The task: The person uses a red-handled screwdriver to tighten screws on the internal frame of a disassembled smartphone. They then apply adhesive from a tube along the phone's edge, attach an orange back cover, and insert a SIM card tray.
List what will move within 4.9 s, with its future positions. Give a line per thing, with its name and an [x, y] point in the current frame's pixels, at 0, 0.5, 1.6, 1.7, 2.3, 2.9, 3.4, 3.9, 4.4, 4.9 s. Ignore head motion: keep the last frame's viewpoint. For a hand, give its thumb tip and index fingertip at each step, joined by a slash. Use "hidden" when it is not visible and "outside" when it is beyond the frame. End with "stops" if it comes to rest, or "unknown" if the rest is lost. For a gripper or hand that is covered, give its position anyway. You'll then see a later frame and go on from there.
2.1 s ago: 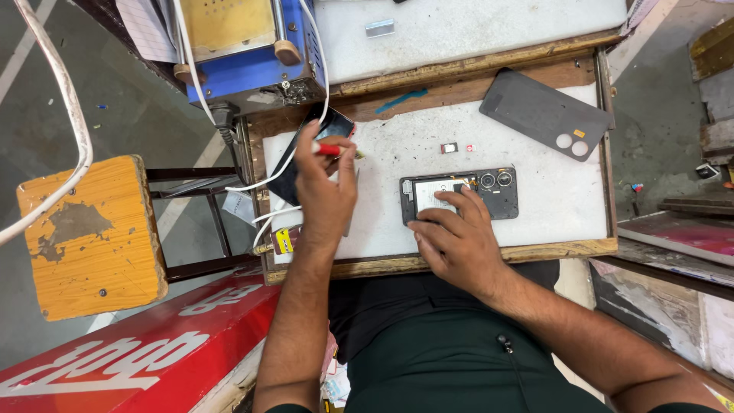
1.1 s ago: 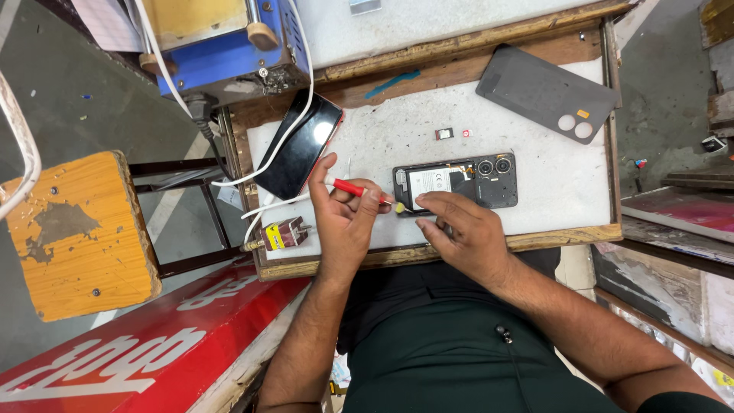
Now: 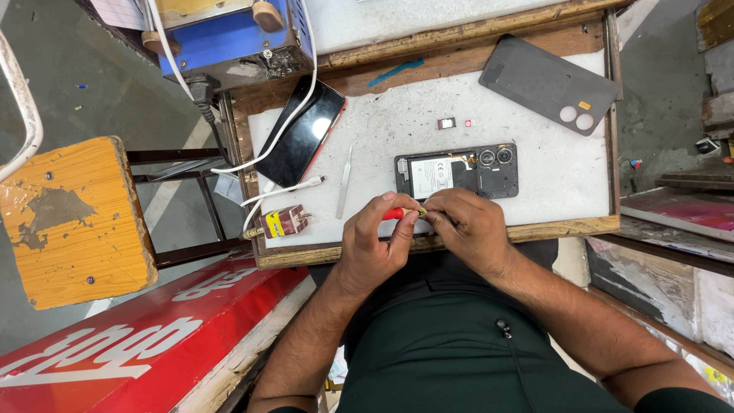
left hand: [416, 213]/[394, 195] [421, 213]/[396, 197] [403, 215]/[419, 199] [396, 218]/[418, 195] [396, 211]/[421, 191] [409, 217]/[418, 196] [402, 212]/[415, 196] [402, 215]/[425, 199] [400, 210]/[406, 194] [403, 226]/[372, 203]
right hand: [425, 214]/[428, 207] [425, 216]/[430, 207] [440, 198]/[431, 186] [441, 199]/[431, 185] [436, 201]/[426, 186] [425, 177]/[421, 165] [390, 146]/[396, 141] [420, 162]/[437, 167] [438, 212]/[435, 202] [422, 230]/[427, 219]

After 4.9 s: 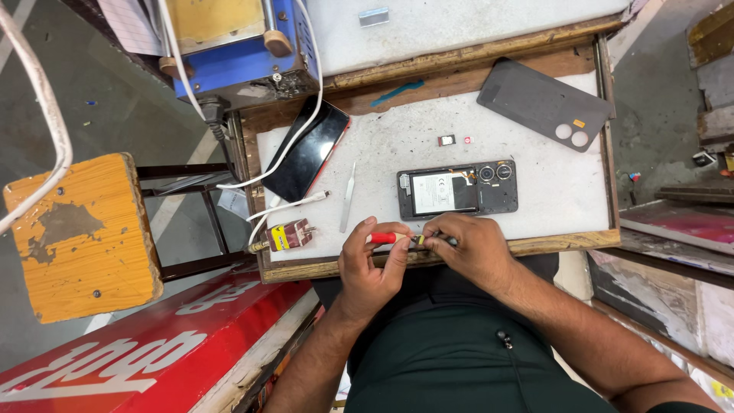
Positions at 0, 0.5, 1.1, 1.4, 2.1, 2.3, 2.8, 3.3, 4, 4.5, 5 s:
red-handled screwdriver: [390, 239] [392, 240] [376, 198] [382, 199] hidden hidden hidden hidden hidden [318, 158] [274, 110]
left hand: [405, 240]/[375, 218] [414, 242]/[379, 222] [400, 198]/[367, 182] [406, 199]/[376, 183] [405, 203]/[432, 175] [405, 198]/[430, 171] [399, 204]/[424, 178] [407, 205]/[429, 177] [407, 202]/[428, 180] [335, 159]/[319, 125] [283, 84]/[271, 69]
right hand: [424, 243]/[428, 233] [427, 242]/[432, 232] [438, 225]/[443, 203] [455, 223]/[448, 208] [462, 220]/[447, 213] [457, 219]/[441, 223] [416, 245]/[417, 236] [417, 242]/[419, 230] stops

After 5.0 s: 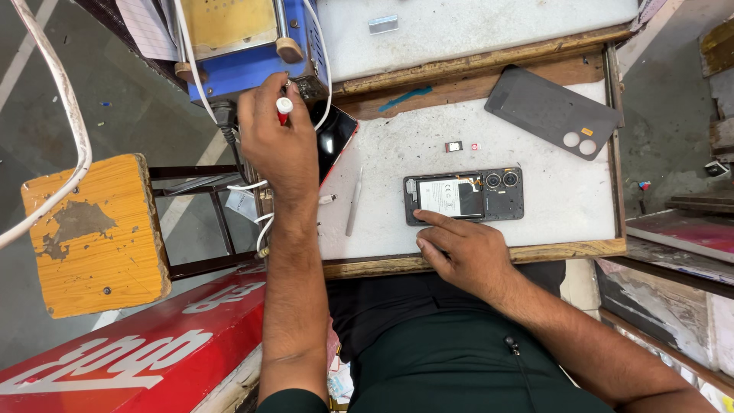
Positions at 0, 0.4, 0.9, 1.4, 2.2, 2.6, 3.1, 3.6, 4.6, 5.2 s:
red-handled screwdriver: [283, 114] [283, 113] [278, 117] [294, 105] [366, 161] [378, 154] [370, 192] [373, 197] [391, 219] [415, 225]
left hand: [293, 89]/[282, 74] [291, 86]/[283, 76] [289, 89]/[283, 75] [297, 86]/[290, 77] [383, 162]/[356, 132] [399, 158]/[376, 131] [382, 191]/[358, 162] [385, 197]/[361, 170] [408, 217]/[386, 199] [414, 242]/[434, 226]
right hand: [422, 242]/[425, 239] [420, 244]/[423, 241] [420, 244]/[422, 240] [421, 243]/[423, 238] [420, 244]/[422, 238] [425, 242]/[426, 237] [432, 230]/[431, 214] [434, 230]/[431, 215] [430, 234]/[428, 222] [434, 235]/[430, 224]

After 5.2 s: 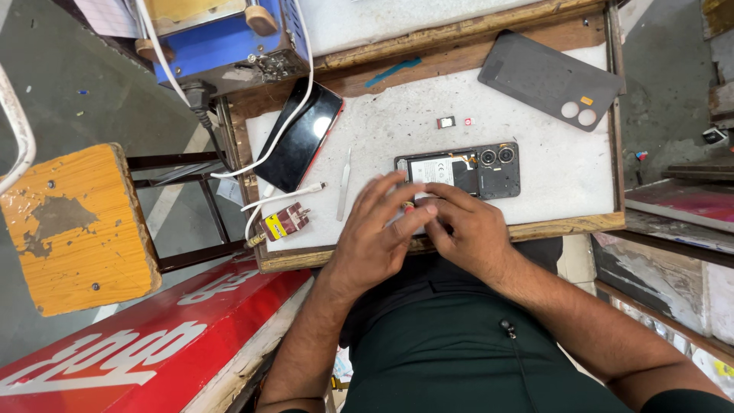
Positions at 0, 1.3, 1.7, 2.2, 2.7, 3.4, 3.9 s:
left hand: [409, 223]/[428, 207] [406, 210]/[399, 192] [419, 234]/[437, 218] [409, 213]/[425, 197] [416, 216]/[436, 200] [413, 219]/[432, 206] [413, 220]/[428, 208]

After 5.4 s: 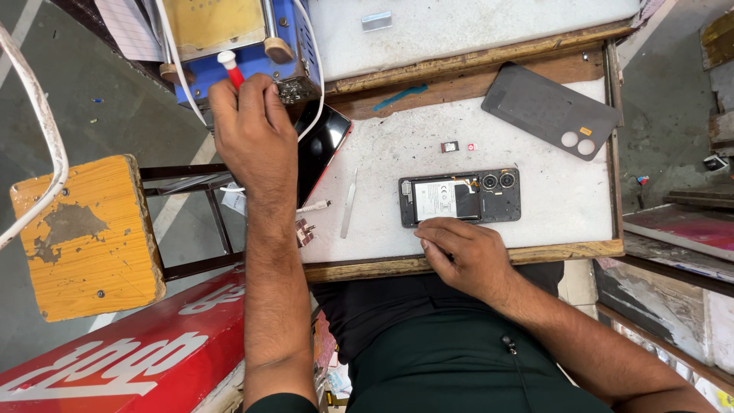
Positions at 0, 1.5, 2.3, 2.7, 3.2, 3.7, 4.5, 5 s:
red-handled screwdriver: [237, 79] [354, 149] [354, 162] [353, 159] [359, 165] [363, 171] hidden hidden
left hand: [273, 87]/[266, 82] [369, 156]/[335, 121] [366, 165]/[330, 133] [366, 163]/[331, 131] [375, 171]/[340, 141] [381, 175]/[348, 149] [405, 190]/[417, 166] [408, 177]/[417, 148]
right hand: [423, 243]/[419, 233] [423, 241]/[420, 234] [425, 242]/[421, 235] [423, 241]/[420, 235] [424, 242]/[420, 235] [420, 246]/[418, 239] [404, 255]/[411, 218] [403, 257]/[404, 217]

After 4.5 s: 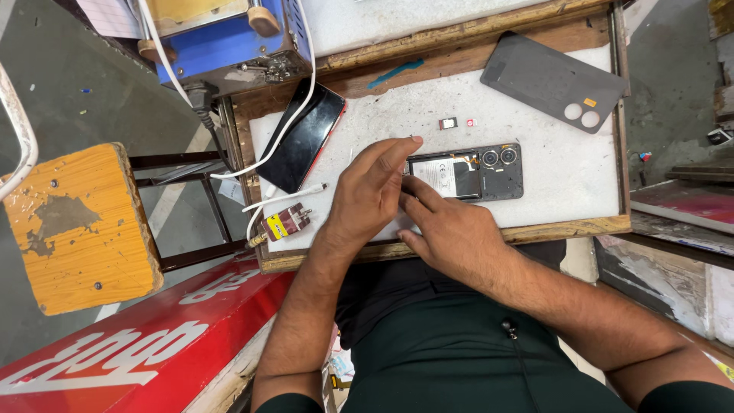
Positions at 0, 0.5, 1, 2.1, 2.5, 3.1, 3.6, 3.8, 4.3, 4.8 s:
red-handled screwdriver: hidden hidden [396, 146] [390, 144] [387, 143] [366, 121] stops
disassembled black smartphone: [461, 176] [461, 176] [461, 176] [461, 176] [461, 176] [459, 176] [447, 162] [428, 160] [430, 164] [437, 167]
left hand: [403, 171]/[415, 145] [405, 157]/[415, 125] [397, 156]/[406, 128] [401, 160]/[414, 134] [390, 150]/[388, 113] [445, 215]/[458, 171] [396, 184]/[455, 158] [379, 166]/[448, 159] [382, 171]/[453, 169] [388, 175]/[456, 176]
right hand: [404, 237]/[410, 199] [403, 240]/[403, 199] [403, 241]/[402, 199] [408, 240]/[406, 206] [409, 234]/[405, 207] [564, 164]/[555, 157] [531, 160]/[521, 153] [470, 163]/[454, 156] [471, 171]/[454, 166] [477, 171]/[459, 167]

